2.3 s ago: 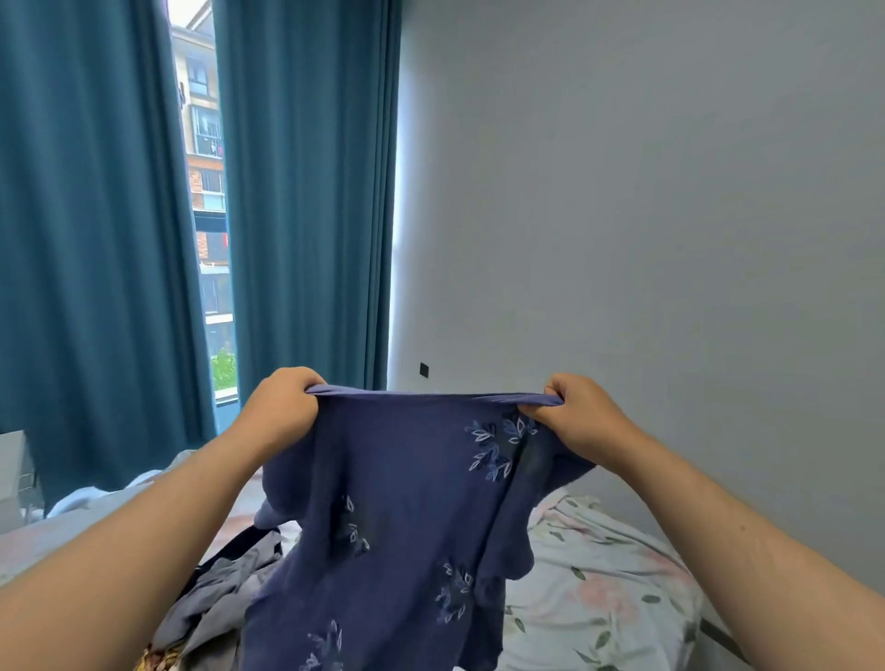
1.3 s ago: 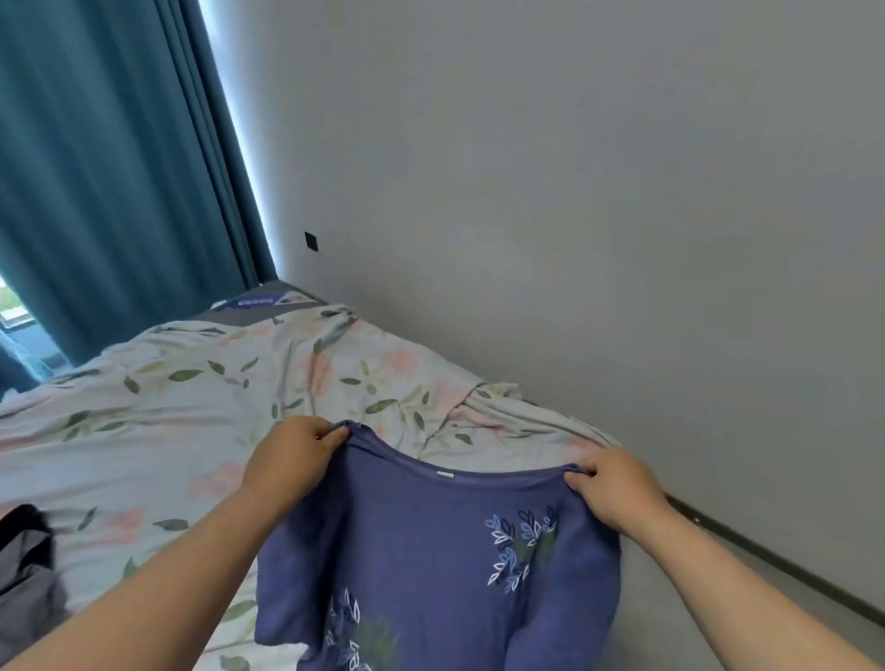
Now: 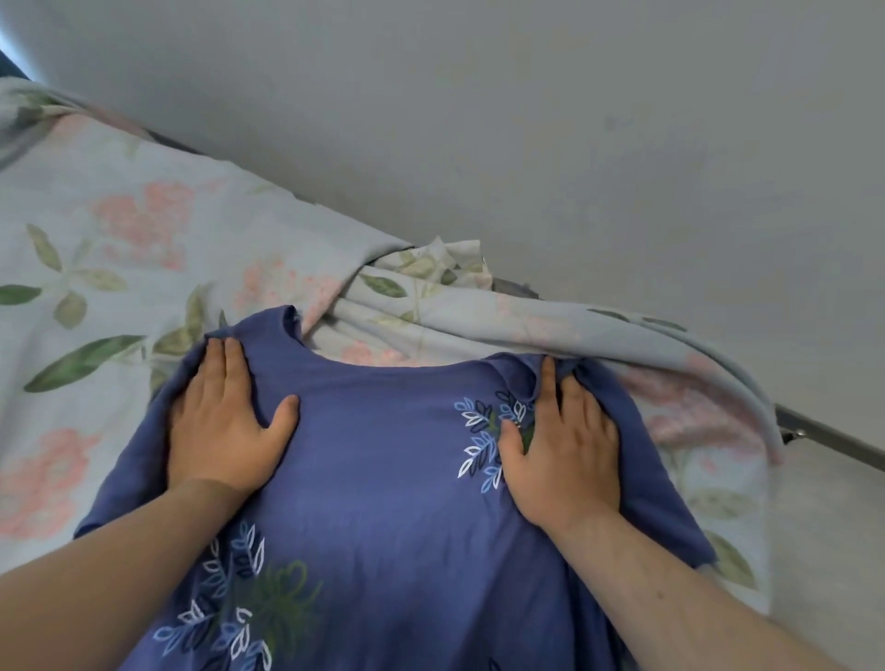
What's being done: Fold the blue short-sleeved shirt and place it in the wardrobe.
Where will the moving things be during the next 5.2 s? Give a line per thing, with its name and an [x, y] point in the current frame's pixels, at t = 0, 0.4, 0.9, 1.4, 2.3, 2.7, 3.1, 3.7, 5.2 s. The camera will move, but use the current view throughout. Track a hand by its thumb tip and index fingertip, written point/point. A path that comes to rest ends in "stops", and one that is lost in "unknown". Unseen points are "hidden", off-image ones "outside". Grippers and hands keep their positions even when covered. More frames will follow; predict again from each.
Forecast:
blue embroidered short-sleeved shirt: [394, 533] [379, 537] [371, 514] [375, 514] [368, 531] [352, 534] [323, 530] [341, 536] [360, 593]
left hand: [294, 393]/[230, 339] [296, 400]/[249, 364] [644, 599]/[627, 441] [644, 511]/[623, 426] [359, 502]/[349, 422] [103, 479]/[84, 509] [14, 375]/[12, 394] outside/[39, 420] [221, 418]/[216, 372]
right hand: [503, 418]/[551, 358] [672, 531]/[694, 532] [771, 490]/[762, 476] [678, 545]/[709, 474] [426, 520]/[464, 442] [188, 491]/[218, 414] [154, 509]/[192, 425] [115, 546]/[156, 439] [517, 483]/[521, 438]

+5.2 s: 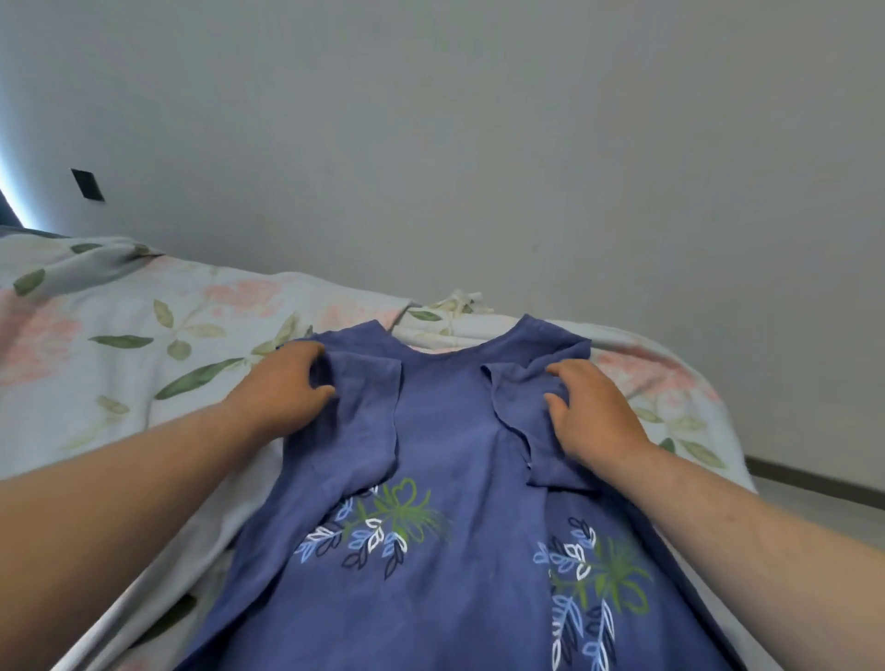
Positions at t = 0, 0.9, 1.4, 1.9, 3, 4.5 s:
blue embroidered short-sleeved shirt: [449, 519] [450, 521] outside outside outside outside
left hand: [326, 391]/[320, 361] [328, 388]/[320, 387] outside outside [704, 650]/[666, 558] outside/[229, 625]
right hand: [551, 396]/[545, 371] [564, 372]/[553, 374] [697, 645]/outside outside outside [379, 669]/[401, 644]

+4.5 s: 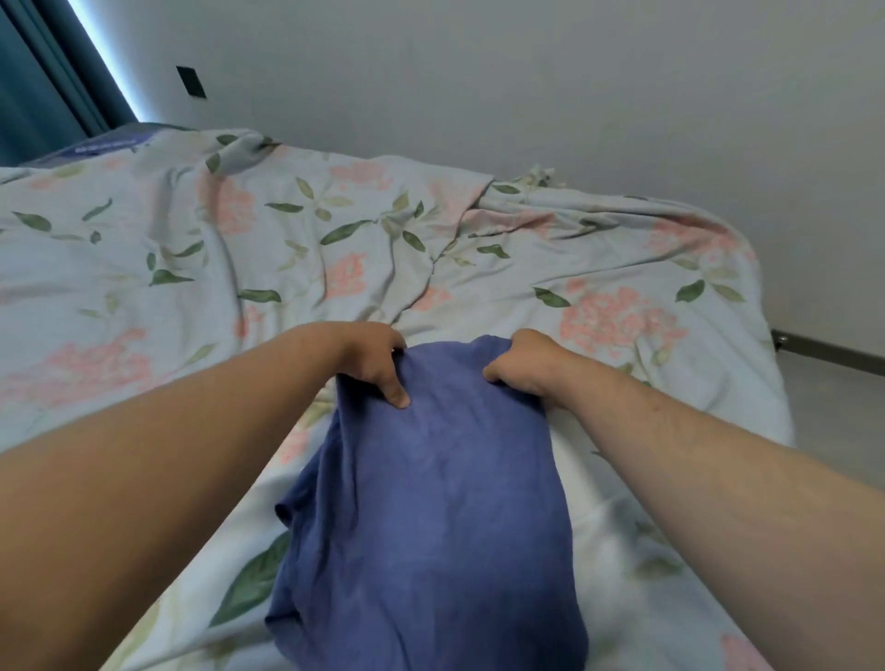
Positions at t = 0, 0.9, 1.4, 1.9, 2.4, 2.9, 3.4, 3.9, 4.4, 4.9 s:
blue embroidered short-sleeved shirt: [442, 505] [447, 537] [451, 532] [485, 487] [488, 347] [493, 346] [494, 355] [491, 337] hidden hidden
left hand: [404, 403]/[399, 362] [353, 565]/[370, 560] [399, 483]/[371, 478] [437, 458]/[424, 430] [439, 326]/[428, 316] [444, 332]/[430, 343] [447, 338]/[429, 363] [430, 336]/[424, 335] unknown
right hand: [490, 373]/[501, 367] [553, 565]/[540, 571] [526, 496]/[546, 512] [553, 449]/[552, 425] [535, 310]/[535, 300] [524, 323]/[538, 329] [518, 333]/[525, 342] [519, 313]/[511, 293] unknown

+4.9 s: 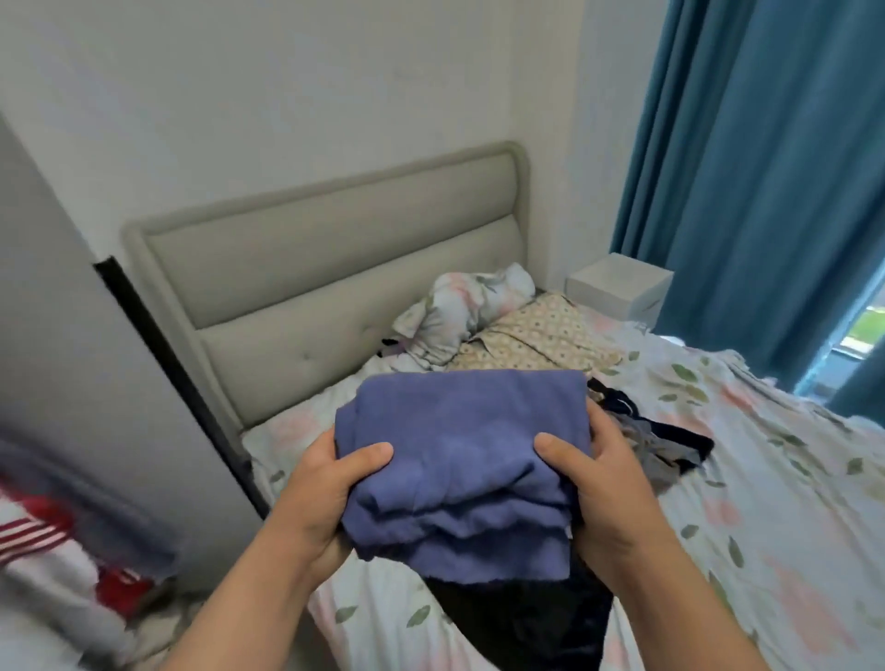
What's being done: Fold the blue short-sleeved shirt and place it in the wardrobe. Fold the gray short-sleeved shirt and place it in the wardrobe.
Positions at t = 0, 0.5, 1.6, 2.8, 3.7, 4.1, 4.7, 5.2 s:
blue embroidered short-sleeved shirt: [463, 470] outside outside outside outside outside stops
left hand: [403, 460]/[390, 424] outside outside outside outside outside outside [42, 362]/[37, 340]
right hand: [530, 437]/[543, 391] [129, 399]/[114, 331] outside outside outside outside outside [116, 331]/[101, 316]

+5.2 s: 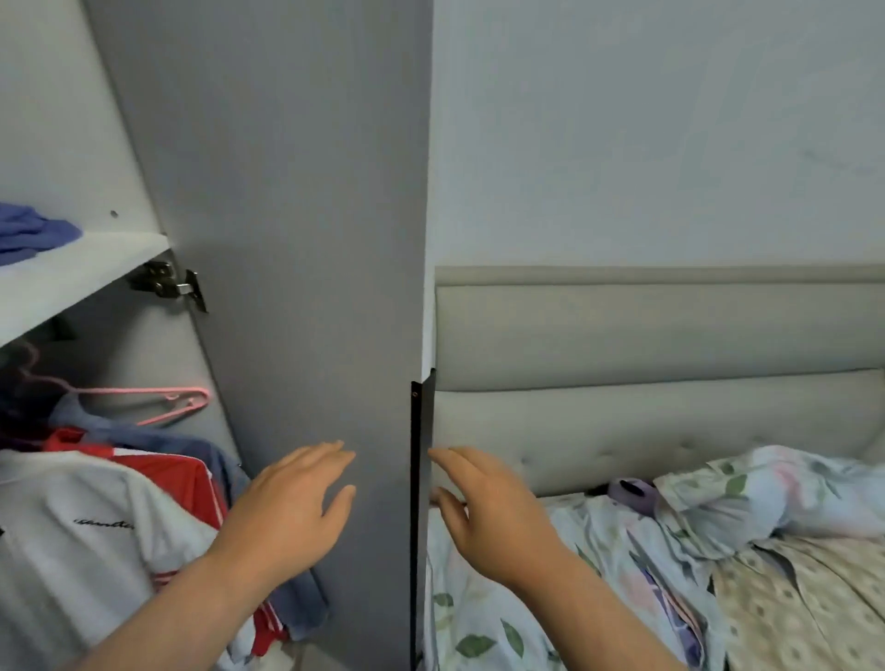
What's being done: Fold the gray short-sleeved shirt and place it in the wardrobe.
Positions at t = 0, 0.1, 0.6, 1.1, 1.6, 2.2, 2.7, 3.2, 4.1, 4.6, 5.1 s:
left hand: [350, 487]/[356, 447] [381, 525]/[387, 496] [541, 590]/[550, 555] outside outside outside outside outside unknown
right hand: [437, 490]/[427, 453] [481, 513]/[473, 477] [653, 624]/[660, 582] outside outside outside outside outside unknown

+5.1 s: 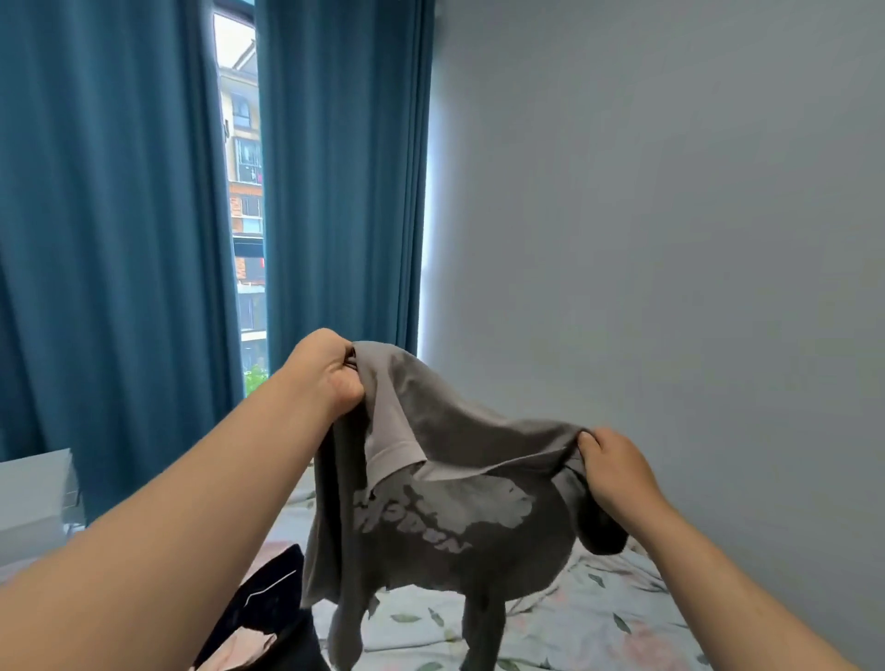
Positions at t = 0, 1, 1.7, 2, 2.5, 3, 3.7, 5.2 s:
gray printed short-sleeved shirt: [442, 491] [436, 446] [550, 521] [510, 537] [480, 487] [522, 491] [425, 538] [529, 574]
left hand: [353, 365]/[359, 346] [385, 323]/[365, 338] [445, 497]/[469, 497] [466, 386]/[468, 415] [432, 384]/[437, 398] [475, 460]/[491, 467] [484, 416]/[484, 427] [394, 413]/[401, 445]
right hand: [584, 432]/[583, 458] [473, 328]/[459, 319] [601, 364]/[589, 350] [589, 489]/[550, 473] [523, 355]/[507, 360] [572, 374]/[540, 382] [489, 477]/[480, 461] [681, 410]/[752, 437]

